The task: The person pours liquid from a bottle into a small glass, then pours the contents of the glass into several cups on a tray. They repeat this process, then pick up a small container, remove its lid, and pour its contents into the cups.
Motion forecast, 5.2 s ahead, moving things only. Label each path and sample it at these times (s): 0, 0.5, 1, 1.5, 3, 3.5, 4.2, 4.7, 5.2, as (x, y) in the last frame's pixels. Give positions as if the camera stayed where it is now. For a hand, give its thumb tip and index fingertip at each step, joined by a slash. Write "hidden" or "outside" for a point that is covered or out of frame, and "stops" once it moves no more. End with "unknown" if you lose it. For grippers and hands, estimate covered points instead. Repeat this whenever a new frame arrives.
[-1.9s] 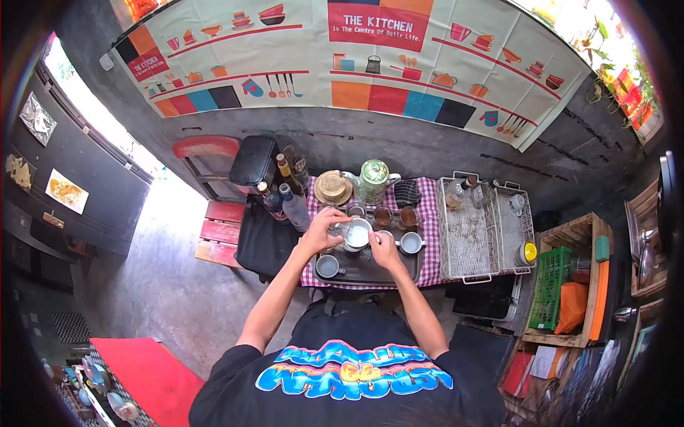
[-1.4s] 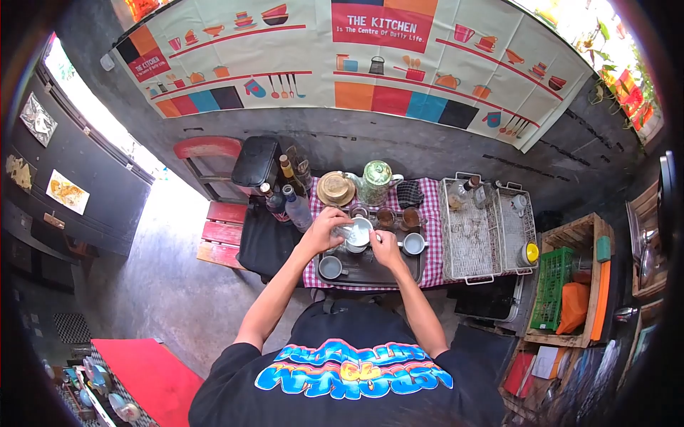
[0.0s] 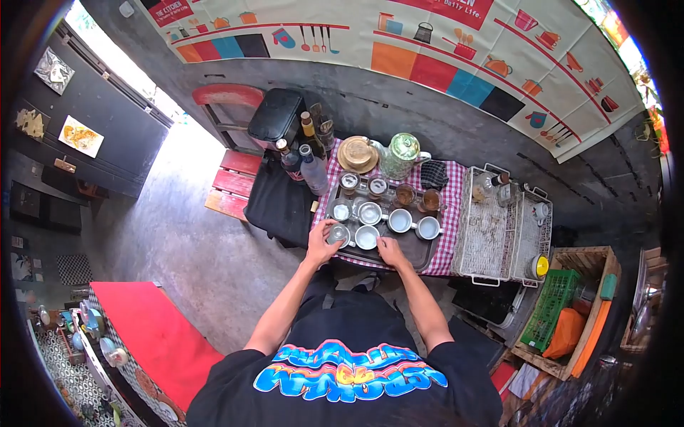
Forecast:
small clear glass: (338, 234) (338, 235) (338, 235) (338, 229) (351, 207) (354, 171) (359, 152) stops
left hand: (344, 240)/(337, 223) (344, 242)/(338, 224) (344, 242)/(338, 223) (345, 236)/(339, 218) (359, 217)/(353, 197) (359, 176)/(351, 159) (360, 156)/(351, 141) (355, 174)/(357, 168) (363, 199)/(367, 196)
right hand: (376, 236)/(379, 245) (379, 237)/(381, 243) (383, 236)/(381, 245) (384, 240)/(380, 247) (371, 213)/(366, 210) (364, 176)/(363, 172) (363, 155)/(366, 152) (371, 185)/(370, 183) (386, 213)/(387, 211)

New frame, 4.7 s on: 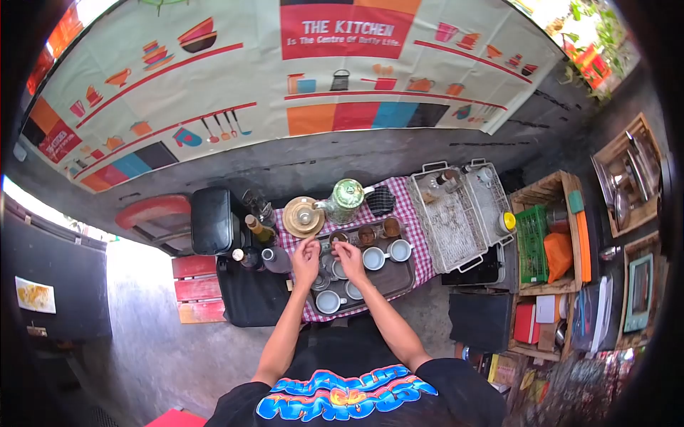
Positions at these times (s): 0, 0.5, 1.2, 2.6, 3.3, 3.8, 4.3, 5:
white mug with red print: (484, 175) (484, 175) (484, 175) (484, 175) (488, 191) (486, 206) (433, 250) (395, 282)
left hand: (317, 244)/(314, 236) (335, 261)/(336, 257) (416, 252)/(413, 240) (484, 186)/(484, 177) (488, 178)/(483, 178) (489, 209)/(483, 198) (438, 263)/(430, 241) (397, 297)/(386, 278)
right hand: (335, 245)/(332, 242) (361, 262)/(359, 259) (434, 254)/(436, 249) (486, 184)/(484, 186) (493, 198)/(491, 201) (490, 217)/(498, 207) (437, 264)/(443, 234) (395, 295)/(398, 272)

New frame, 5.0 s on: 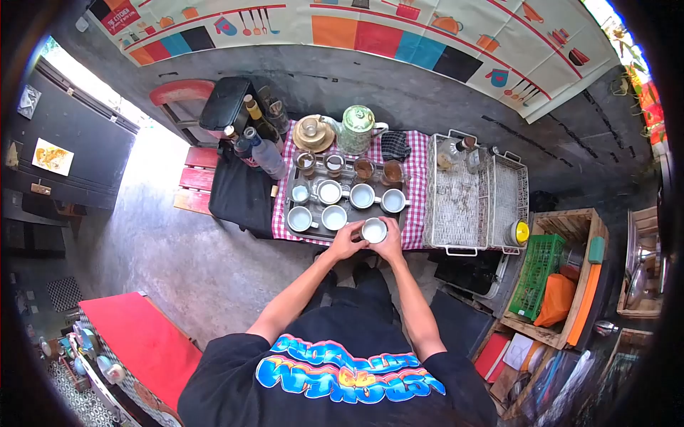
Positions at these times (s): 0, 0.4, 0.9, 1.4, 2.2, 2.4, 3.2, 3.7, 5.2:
white mug: (333, 218) (333, 218) (372, 225) stops
white mug with red print: (374, 231) (368, 228) (333, 218) (330, 220) stops
dark bottle with white cap: (243, 148) (243, 148) (243, 148) (243, 148) (243, 148) (243, 148) (243, 148) (243, 148) (226, 146)
left hand: (368, 244)/(366, 220) (358, 238)/(356, 220) (322, 228)/(320, 215) (314, 230)/(314, 219) (324, 224)/(320, 216) (334, 218)/(331, 211) (335, 208)/(333, 205) (260, 182)/(258, 177) (243, 147)/(234, 133)
right hand: (367, 242)/(380, 218) (367, 239)/(374, 215) (337, 237)/(350, 210) (330, 236)/(337, 209) (340, 237)/(346, 214) (351, 232)/(357, 213) (359, 220)/(361, 206) (287, 192)/(288, 178) (228, 138)/(229, 130)

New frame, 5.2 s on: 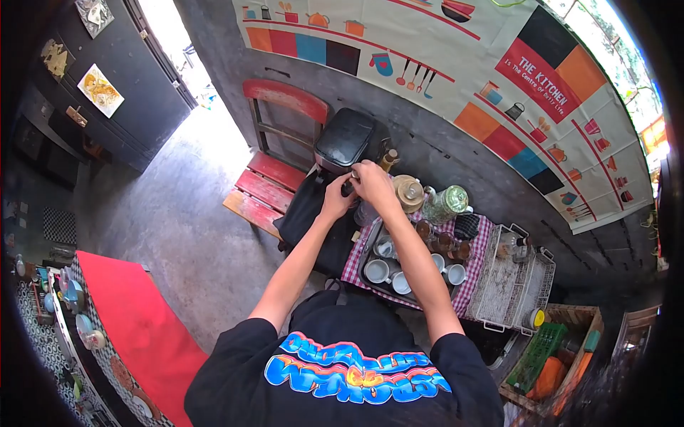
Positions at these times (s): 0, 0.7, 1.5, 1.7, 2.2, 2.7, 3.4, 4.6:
cork stopper: hidden (355, 237) (353, 239) (352, 235) (397, 194) (392, 186) stops
left hand: (357, 191)/(352, 173) (343, 240)/(347, 231) (352, 247)/(352, 236) (352, 241)/(350, 230) (383, 202)/(381, 182) (388, 198)/(387, 180) (385, 198)/(383, 181) (382, 195)/(385, 181)
right hand: (354, 180)/(356, 172) (355, 239)/(355, 230) (350, 239)/(354, 235) (351, 234)/(354, 228) (399, 200)/(404, 186) (395, 189)/(397, 175) (392, 186)/(394, 177) (389, 191)/(389, 180)

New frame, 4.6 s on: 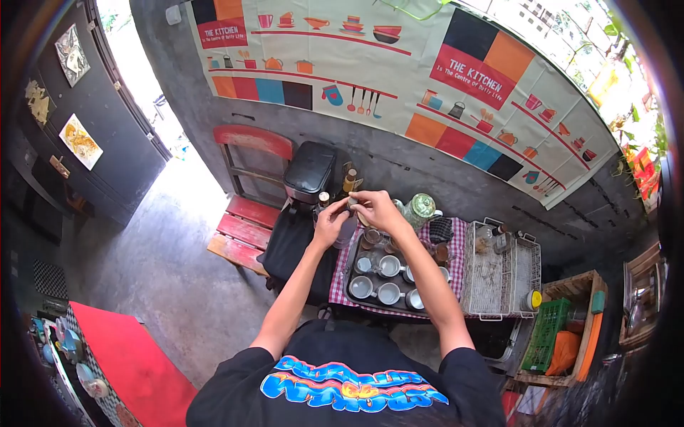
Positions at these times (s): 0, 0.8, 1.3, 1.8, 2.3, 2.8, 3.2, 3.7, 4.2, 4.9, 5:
right hand: (353, 205)/(352, 196) (360, 193)/(354, 196) (355, 193)/(352, 192) (352, 203)/(352, 199) (350, 199)/(353, 200) (351, 195)/(351, 199) (353, 195)/(351, 202) (356, 201)/(356, 187) stops

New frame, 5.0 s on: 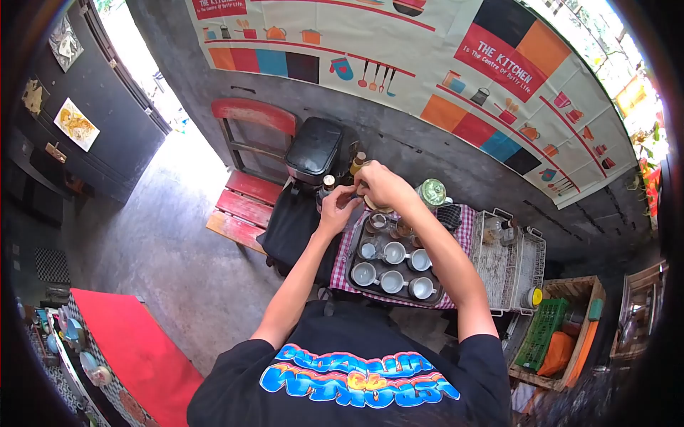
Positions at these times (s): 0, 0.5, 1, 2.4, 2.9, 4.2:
dark bottle with white cap: (325, 193) (325, 193) (325, 193) (325, 193) (316, 197) (323, 237)
left hand: (360, 200)/(356, 189) (359, 201)/(355, 189) (359, 200)/(355, 189) (351, 185)/(358, 188) (326, 197)/(318, 182) (328, 235)/(326, 218)
right hand: (363, 190)/(360, 185) (360, 194)/(360, 189) (360, 192)/(356, 182) (365, 185)/(361, 182) (328, 186)/(327, 176) (321, 229)/(327, 219)

